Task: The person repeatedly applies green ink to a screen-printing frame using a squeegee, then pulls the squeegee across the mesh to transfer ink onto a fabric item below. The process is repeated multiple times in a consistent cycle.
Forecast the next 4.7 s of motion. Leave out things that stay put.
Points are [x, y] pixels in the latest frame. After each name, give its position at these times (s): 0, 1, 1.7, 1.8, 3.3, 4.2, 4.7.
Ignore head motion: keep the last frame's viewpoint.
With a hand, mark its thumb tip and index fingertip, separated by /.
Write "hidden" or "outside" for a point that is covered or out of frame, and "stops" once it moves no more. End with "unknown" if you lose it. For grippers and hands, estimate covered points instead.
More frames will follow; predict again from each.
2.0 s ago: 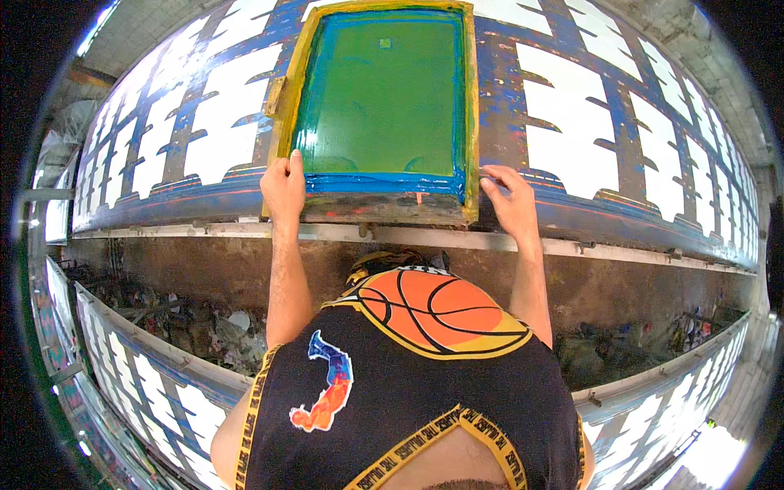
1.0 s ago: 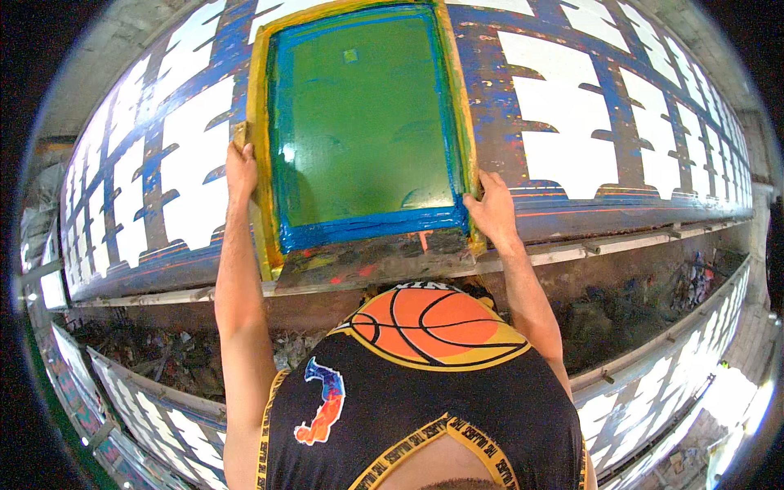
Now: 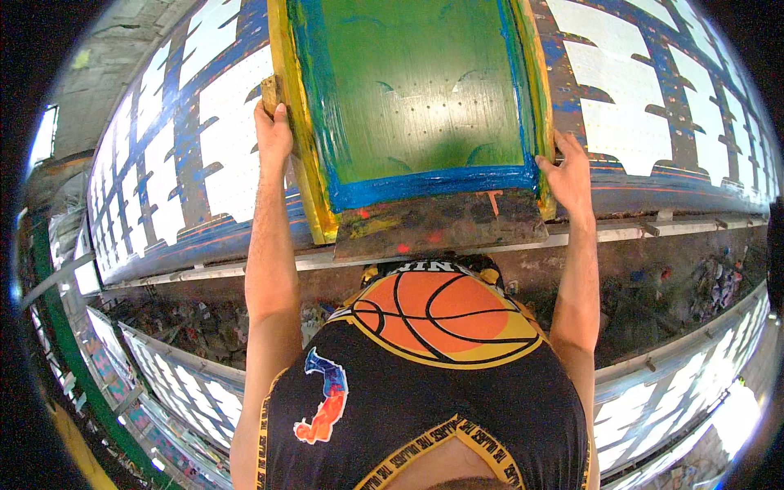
yellow screen-printing frame with green mesh: [414, 83] [421, 98] [406, 110] [406, 111] [401, 110] [427, 102] [419, 100]
paint-stained wooden squeegee: [439, 224] [442, 231] [457, 224] [458, 222] outside [440, 198] [435, 191]
left hand: [279, 105]/[267, 99] [298, 94]/[279, 86] [300, 95]/[293, 84] [301, 95]/[294, 84] [290, 91]/[288, 89] [299, 87]/[291, 81] [295, 85]/[284, 75]
right hand: [544, 156]/[551, 127] [446, 253]/[434, 222] [474, 227]/[449, 207] [475, 228]/[448, 205] outside [451, 204]/[441, 189] [436, 196]/[437, 191]

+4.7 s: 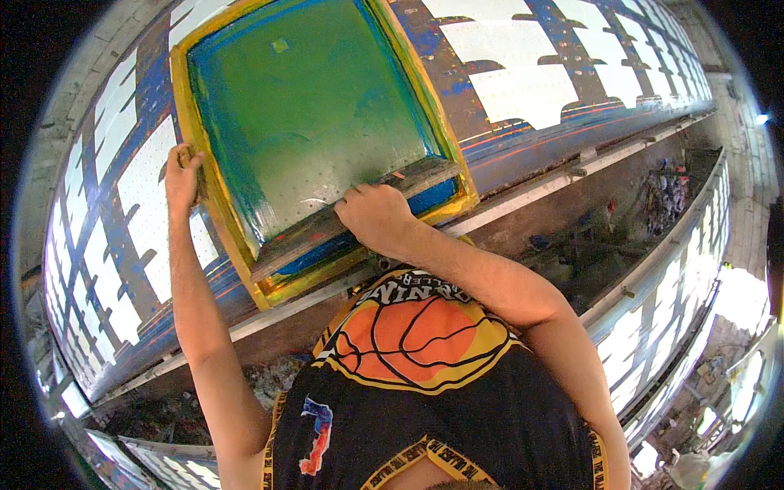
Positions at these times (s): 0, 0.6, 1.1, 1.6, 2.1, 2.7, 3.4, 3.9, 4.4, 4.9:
yellow screen-printing frame with green mesh: [316, 129] [404, 74] [510, 73] [508, 79] [495, 81] [501, 82] [499, 68] [495, 70] [490, 68] [485, 61]
paint-stained wooden squeegee: [353, 213] [454, 136] [552, 134] [551, 139] [557, 140] [526, 90] outside outside [544, 133] [554, 128]
left hand: [198, 152]/[186, 145] [236, 45]/[216, 42] [392, 42]/[364, 34] [391, 53]/[364, 46] [409, 49]/[382, 45] [397, 38]/[388, 45] [395, 43]/[387, 54] [391, 43]/[382, 54] [388, 44]/[377, 53] [390, 10]/[370, 7]
right hand: [355, 217]/[354, 212] [459, 142]/[455, 137] [559, 136]/[552, 129] [556, 141]/[551, 133] [575, 142]/[557, 126] [539, 96]/[523, 76] outside outside [549, 135]/[541, 126] [558, 132]/[553, 126]

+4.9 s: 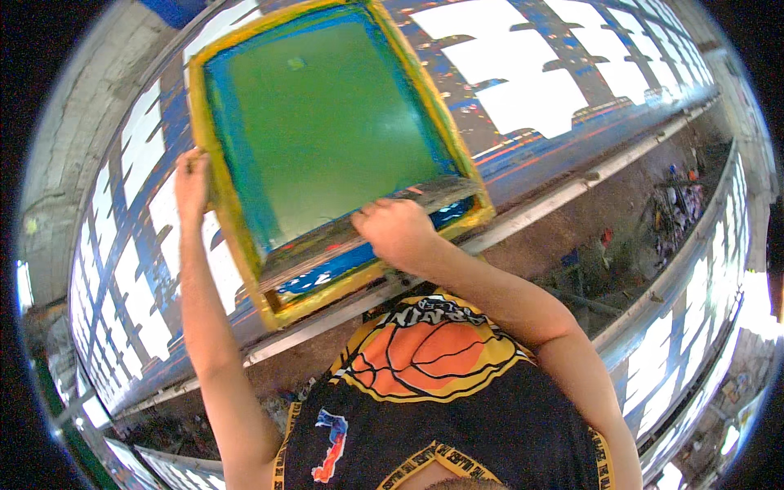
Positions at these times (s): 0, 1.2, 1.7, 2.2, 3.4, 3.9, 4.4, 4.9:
yellow screen-printing frame with green mesh: [333, 145] [522, 98] [513, 99] [512, 80] [498, 74] [498, 73] [503, 88] [503, 77]
paint-stained wooden squeegee: [370, 228] [565, 144] [564, 152] [524, 85] outside [470, 5] [542, 85] [565, 153]
left hand: [204, 156]/[199, 152] [402, 68]/[381, 66] [412, 60]/[396, 68] [415, 63]/[404, 71] [407, 71]/[397, 80] [409, 70]/[396, 78] [411, 63]/[396, 69] [409, 63]/[397, 69]
right hand: [375, 232]/[371, 225] [565, 147]/[562, 140] [584, 148]/[563, 133] [539, 88]/[520, 74] outside [473, 4]/[472, 5] [550, 89]/[548, 85] [576, 151]/[557, 139]

